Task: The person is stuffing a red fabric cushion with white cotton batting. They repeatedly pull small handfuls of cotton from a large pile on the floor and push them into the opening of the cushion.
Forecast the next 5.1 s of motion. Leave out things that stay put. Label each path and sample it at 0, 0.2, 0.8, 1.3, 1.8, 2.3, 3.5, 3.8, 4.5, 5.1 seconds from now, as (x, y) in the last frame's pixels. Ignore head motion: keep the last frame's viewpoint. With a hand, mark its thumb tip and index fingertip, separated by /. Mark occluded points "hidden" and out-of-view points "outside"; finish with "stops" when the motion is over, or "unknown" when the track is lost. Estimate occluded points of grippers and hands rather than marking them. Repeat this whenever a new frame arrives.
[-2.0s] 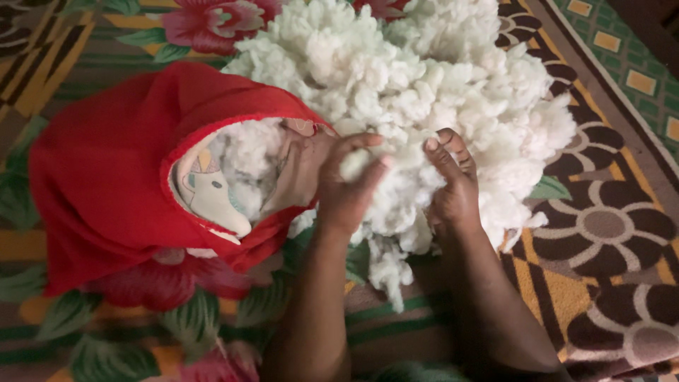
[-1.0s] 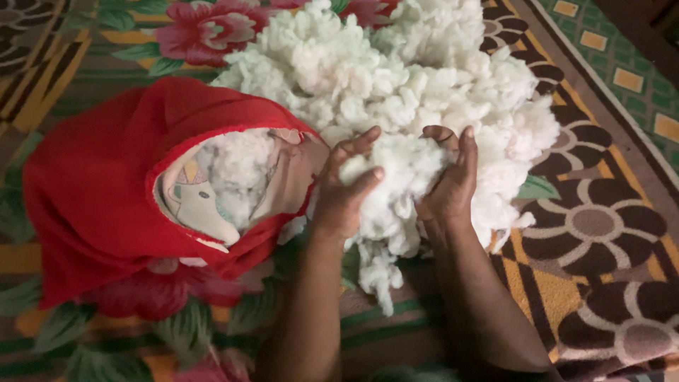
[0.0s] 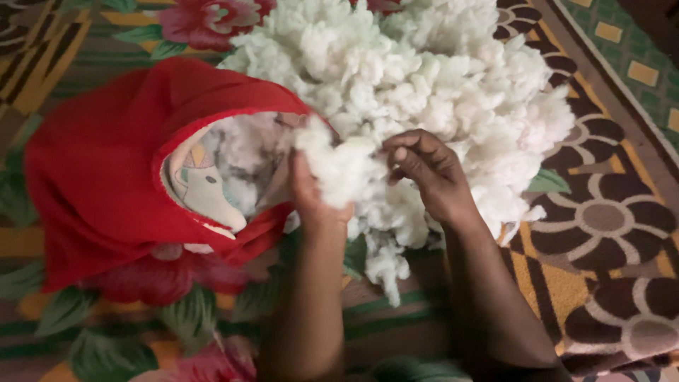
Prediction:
red fabric cushion cover: (161, 172) (161, 172) (147, 181) (156, 169) (163, 164) stops
handful of white cotton: (342, 167) (361, 147) (374, 146) (223, 118) hidden hidden hidden hidden hidden hidden
handful of white cotton: hidden hidden hidden hidden hidden hidden hidden (407, 197) (416, 171) (433, 152)
left hand: (301, 149)/(304, 131) (347, 148)/(344, 126) (314, 153)/(279, 123) (298, 175)/(211, 135) (308, 164)/(252, 120) (274, 166)/(250, 113) (369, 158)/(357, 133) (368, 152)/(356, 129) (421, 201)/(371, 121) (328, 154)/(314, 134)
right hand: (398, 153)/(388, 141) (368, 177)/(378, 121) (372, 163)/(377, 138) (236, 171)/(222, 138) (244, 186)/(231, 155) (280, 185)/(260, 145) (415, 166)/(419, 141) (395, 225)/(387, 169) (444, 147)/(451, 122) (545, 117)/(547, 96)

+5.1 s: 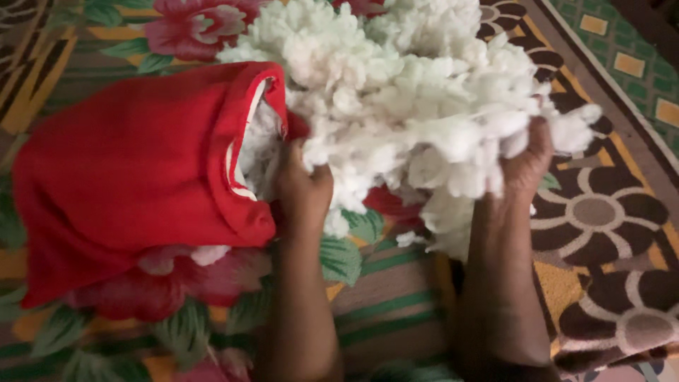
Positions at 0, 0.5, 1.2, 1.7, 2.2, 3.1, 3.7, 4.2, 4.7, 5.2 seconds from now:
handful of white cotton: (424, 154) (445, 168) (347, 150) (304, 157) (329, 164) (346, 159) (366, 162) (351, 159) (418, 151) (377, 146)
left hand: (320, 159)/(306, 139) (379, 178)/(315, 119) (375, 169)/(371, 158) (308, 170)/(307, 146) (330, 165)/(342, 153) (323, 146)/(331, 171) (358, 155)/(352, 141) (332, 148)/(321, 134) (416, 203)/(393, 151) (379, 157)/(362, 141)
right hand: (534, 117)/(534, 97) (498, 135)/(495, 113) (369, 193)/(388, 124) (409, 159)/(408, 132) (457, 130)/(493, 96) (409, 145)/(413, 113) (381, 168)/(391, 127) (518, 120)/(507, 107) (457, 130)/(447, 122) (403, 147)/(391, 129)

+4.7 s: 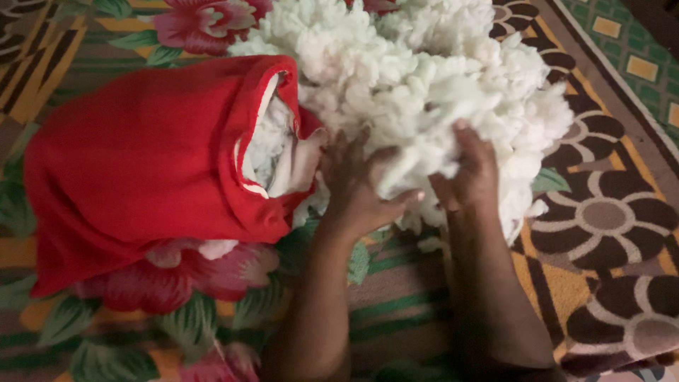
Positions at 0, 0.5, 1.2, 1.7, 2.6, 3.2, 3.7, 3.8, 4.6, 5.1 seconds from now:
handful of white cotton: (422, 149) (382, 143) (383, 151) (388, 152) (389, 157) (380, 154) (355, 133) (325, 127) (381, 142) (372, 142)
left hand: (420, 201)/(398, 148) (385, 153)/(367, 138) (365, 155)/(347, 144) (365, 152)/(358, 151) (354, 158)/(359, 151) (381, 169)/(349, 140) (341, 146)/(337, 145) (309, 145)/(307, 140) (388, 176)/(389, 161) (375, 165)/(374, 159)
right hand: (462, 128)/(452, 119) (408, 144)/(396, 126) (401, 144)/(404, 130) (417, 141)/(421, 136) (420, 135)/(422, 119) (420, 130)/(419, 116) (383, 165)/(394, 129) (399, 150)/(409, 120) (407, 140)/(426, 116) (392, 169)/(396, 152)

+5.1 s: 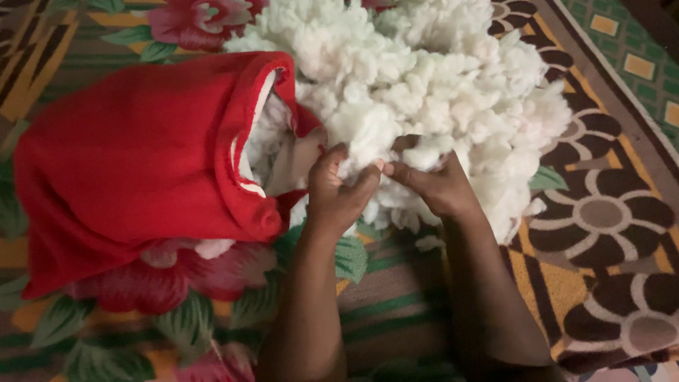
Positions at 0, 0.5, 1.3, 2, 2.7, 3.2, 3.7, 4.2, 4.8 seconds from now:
handful of white cotton: (373, 140) (381, 148) (387, 155) (400, 167) (361, 162) (394, 163) (405, 171) (361, 156) (375, 156)
left hand: (377, 163)/(375, 157) (387, 185)/(379, 166) (389, 162)/(387, 163) (392, 183)/(393, 175) (320, 158)/(329, 132) (383, 169)/(376, 150) (390, 188)/(375, 182) (347, 152)/(338, 136) (373, 152)/(358, 143)
right hand: (393, 167)/(397, 151) (413, 149)/(406, 132) (409, 141)/(407, 135) (406, 153)/(411, 134) (382, 187)/(387, 147) (395, 153)/(401, 132) (419, 136)/(414, 126) (418, 127)/(395, 117) (432, 134)/(402, 105)

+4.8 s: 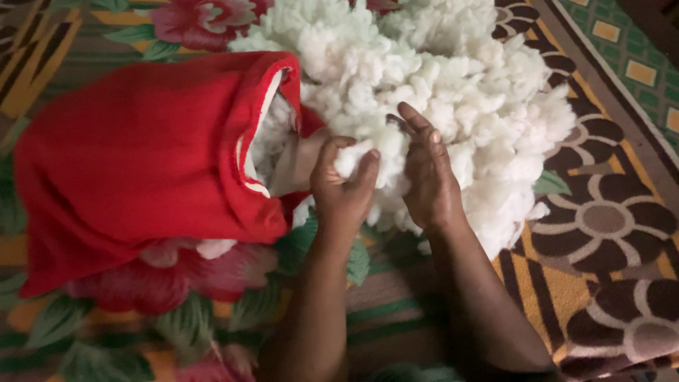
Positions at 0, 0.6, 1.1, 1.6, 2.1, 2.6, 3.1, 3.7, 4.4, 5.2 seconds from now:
handful of white cotton: (377, 157) (385, 161) (391, 158) (396, 176) (370, 193) (383, 183) (418, 167) (371, 168) (382, 172) (364, 163)
left hand: (375, 153)/(360, 145) (377, 150)/(371, 142) (387, 152)/(376, 146) (419, 182)/(401, 165) (342, 196)/(341, 188) (380, 183)/(373, 162) (442, 184)/(396, 145) (337, 153)/(334, 146) (389, 164)/(384, 161) (347, 161)/(333, 132)
right hand: (434, 135)/(404, 107) (404, 145)/(392, 138) (426, 131)/(417, 127) (439, 131)/(433, 139) (441, 127)/(433, 142) (449, 127)/(432, 138) (464, 140)/(442, 130) (429, 140)/(433, 133) (409, 144)/(406, 147) (423, 145)/(409, 143)

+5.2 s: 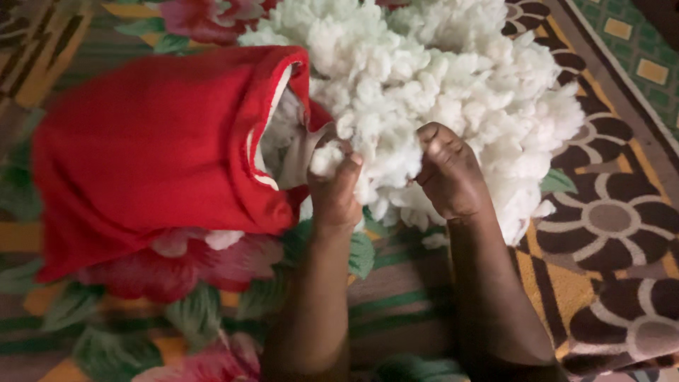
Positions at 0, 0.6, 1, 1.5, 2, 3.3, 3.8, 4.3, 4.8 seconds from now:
handful of white cotton: (373, 159) (387, 166) (415, 206) (380, 153) (389, 155) (392, 146) (400, 150) (402, 141) (404, 144)
left hand: (357, 157)/(343, 127) (398, 160)/(388, 149) (406, 210)/(407, 192) (369, 151)/(364, 140) (377, 157)/(376, 142) (360, 149)/(350, 107) (355, 142)/(352, 130) (352, 153)/(351, 108) (377, 148)/(377, 131)
right hand: (432, 143)/(419, 141) (415, 153)/(420, 142) (478, 117)/(484, 104) (426, 150)/(411, 143) (444, 128)/(442, 126) (397, 165)/(402, 131) (425, 155)/(423, 125) (397, 151)/(405, 128) (412, 144)/(416, 130)

